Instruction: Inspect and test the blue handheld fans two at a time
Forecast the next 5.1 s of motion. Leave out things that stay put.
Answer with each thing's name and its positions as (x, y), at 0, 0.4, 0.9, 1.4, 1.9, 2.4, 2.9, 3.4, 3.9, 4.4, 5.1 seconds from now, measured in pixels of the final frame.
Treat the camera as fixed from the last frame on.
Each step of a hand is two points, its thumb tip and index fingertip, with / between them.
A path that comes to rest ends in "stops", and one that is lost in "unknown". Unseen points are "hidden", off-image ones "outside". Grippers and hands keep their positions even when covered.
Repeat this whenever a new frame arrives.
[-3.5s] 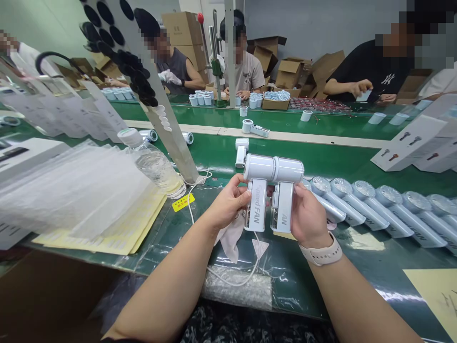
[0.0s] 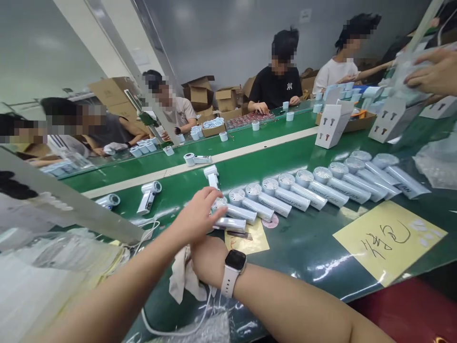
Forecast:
light blue handheld fan: (212, 177) (213, 176) (183, 186) (179, 190) (179, 200) (189, 215) (191, 215) (183, 220) (182, 218) (222, 212) (221, 215)
light blue handheld fan: (149, 196) (149, 196) (149, 196) (169, 188) (167, 207) (179, 223) (184, 226) (173, 232) (174, 228) (189, 219) (190, 220)
white charging cable: (185, 342) (191, 313) (181, 318) (179, 322) (181, 325) outside outside outside outside outside outside
left hand: (223, 206)/(222, 198) (225, 184)/(221, 183) (187, 195)/(174, 193) (184, 194)/(174, 193) (170, 204)/(178, 201) (130, 231)/(157, 229) (105, 256)/(158, 242) (88, 257)/(144, 249) (102, 243)/(147, 236) (149, 231)/(171, 229) (171, 249)/(171, 227)

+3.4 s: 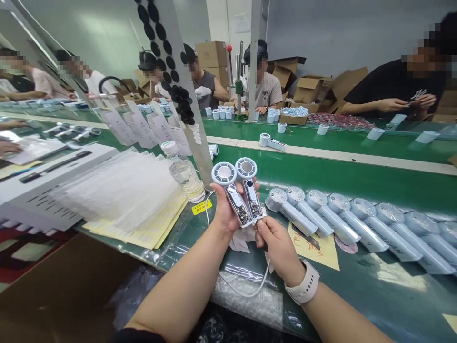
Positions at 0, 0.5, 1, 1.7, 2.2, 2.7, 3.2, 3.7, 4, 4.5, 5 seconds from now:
light blue handheld fan: (249, 186) (248, 184) (290, 198) (288, 200) (289, 200) (290, 202) (290, 204) (291, 205) (295, 205) (302, 206) (307, 210)
light blue handheld fan: hidden (243, 189) (290, 190) (279, 189) (287, 193) (281, 196) (281, 196) (283, 197) (290, 197) (278, 199) (288, 198)
white charging cable: (244, 295) (251, 296) (251, 280) stops
left hand: (214, 179)/(241, 194) (218, 173)/(242, 185) (250, 183)/(258, 190) (265, 208)/(261, 189) (263, 205)/(262, 188) (264, 202)/(263, 192) (266, 201)/(263, 194) (265, 196)/(257, 192) (261, 196)/(260, 192) (273, 217)/(272, 196) (263, 196)/(272, 200)
right hand: (257, 218)/(256, 233) (260, 218)/(263, 235) (278, 210)/(282, 199) (280, 214)/(280, 202) (281, 213)/(279, 202) (285, 210)/(281, 206) (284, 210)/(281, 206) (290, 204)/(287, 206) (304, 194)/(286, 196) (308, 199)/(293, 199) (317, 201)/(298, 211)

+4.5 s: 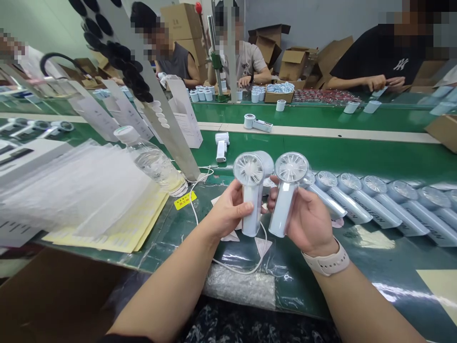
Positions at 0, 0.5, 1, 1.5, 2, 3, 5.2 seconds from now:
light blue handheld fan: (287, 191) (292, 195) (287, 186) (287, 189) (293, 186) (347, 204) (269, 198)
light blue handheld fan: (251, 191) (250, 189) (255, 186) (257, 188) (256, 184) hidden (285, 188)
left hand: (256, 207)/(255, 182) (245, 184)/(256, 187) (252, 193)/(256, 180) (253, 195)/(256, 183) (258, 207)/(257, 184) unknown
right hand: (294, 182)/(278, 183) (303, 184)/(283, 196) (299, 181)/(290, 169) (292, 181)/(284, 174) (273, 201)/(279, 180) (304, 205)/(302, 189) (292, 190)/(262, 179)

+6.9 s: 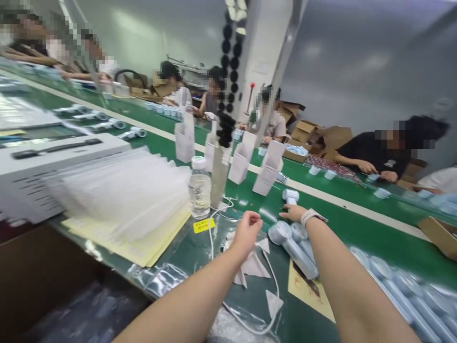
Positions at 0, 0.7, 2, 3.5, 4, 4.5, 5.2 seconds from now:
light blue handheld fan: (290, 199) (264, 224) (263, 216) (295, 257) (288, 244) (279, 228) (290, 245)
white wiping cloth: (250, 264) (250, 264) (250, 264) (300, 266) (301, 268) (254, 244) (254, 244)
left hand: (265, 223)/(260, 219) (273, 219)/(267, 218) (276, 230)/(264, 217) (306, 279)/(294, 260) (300, 256)/(289, 245) (286, 250)/(285, 231) (296, 270)/(293, 242)
right hand: (280, 210)/(283, 205) (273, 253)/(271, 230) (269, 249)/(269, 262) (299, 237)/(297, 230) (305, 236)/(293, 243) (293, 242)/(284, 228) (288, 252)/(289, 223)

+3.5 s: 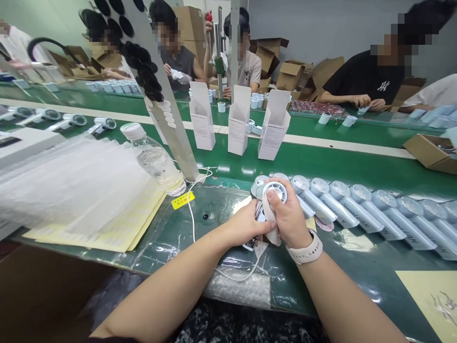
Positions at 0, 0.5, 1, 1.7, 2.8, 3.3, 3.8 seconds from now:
light blue handheld fan: (266, 210) (255, 200) (240, 187) (259, 200) (284, 192) (291, 192) (293, 196)
white wiping cloth: (270, 217) (272, 218) (220, 209) stops
left hand: (280, 226)/(271, 212) (269, 208)/(262, 200) (248, 207)/(252, 188) (268, 221)/(267, 196) (264, 212)/(282, 195) (263, 208)/(266, 185) (266, 213)/(262, 195)
right hand: (268, 190)/(269, 183) (277, 187)/(268, 196) (264, 196)/(258, 185) (257, 207)/(261, 178) (319, 181)/(300, 171) (324, 178)/(294, 169) (308, 180)/(289, 179)

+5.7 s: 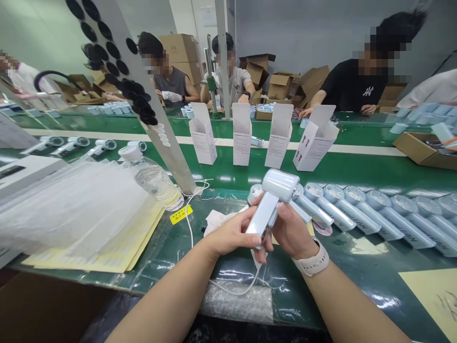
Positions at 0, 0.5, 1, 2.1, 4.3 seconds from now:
light blue handheld fan: (271, 202) (267, 214) (264, 224) (264, 219) (374, 237)
white wiping cloth: (216, 222) (220, 246) (217, 238) (209, 275) (209, 275)
translucent plastic bag: hidden hidden hidden (106, 213) (189, 251)
left hand: (264, 245)/(275, 219) (238, 209)/(236, 206) (225, 221)/(227, 213) (113, 210)/(95, 182) (229, 246)/(232, 249)

